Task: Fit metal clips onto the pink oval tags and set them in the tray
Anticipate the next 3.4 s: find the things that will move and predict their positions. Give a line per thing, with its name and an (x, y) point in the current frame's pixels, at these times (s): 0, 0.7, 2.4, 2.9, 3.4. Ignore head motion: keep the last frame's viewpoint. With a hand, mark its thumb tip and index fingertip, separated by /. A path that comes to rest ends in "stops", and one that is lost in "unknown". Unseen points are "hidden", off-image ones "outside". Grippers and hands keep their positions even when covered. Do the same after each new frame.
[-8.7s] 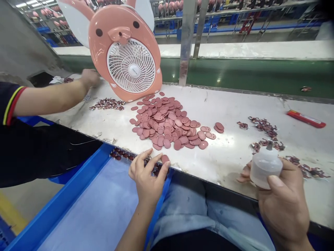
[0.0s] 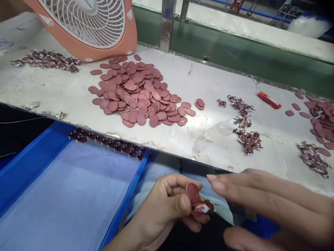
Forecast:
pink oval tag: (193, 195) (181, 193) (78, 148) (74, 145) (68, 139)
small brown and white clip: (204, 207) (190, 198) (79, 146) (75, 144) (67, 137)
left hand: (190, 199)/(198, 191) (173, 184)/(191, 184) (86, 146)/(81, 145) (79, 141)/(74, 141) (139, 149)/(133, 132)
right hand: (229, 229)/(209, 192) (196, 195)/(187, 194) unknown

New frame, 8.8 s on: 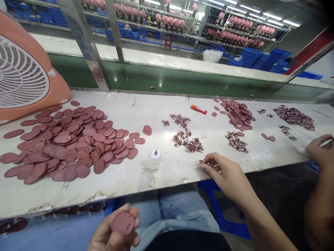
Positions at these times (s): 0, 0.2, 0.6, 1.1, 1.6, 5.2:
pink oval tag: hidden (141, 223) (149, 232) (148, 239) (148, 239) hidden
small brown and white clip: (210, 165) (192, 179) (156, 224) (161, 228) (156, 232) hidden
small brown and white clip: (153, 87) (153, 87) (153, 87) (153, 87) (153, 87) (213, 91)
right hand: (201, 164)/(202, 165) (193, 181)/(189, 178) (167, 226)/(147, 225) (163, 235)/(153, 234) (158, 239)/(140, 237) (204, 79)/(205, 78)

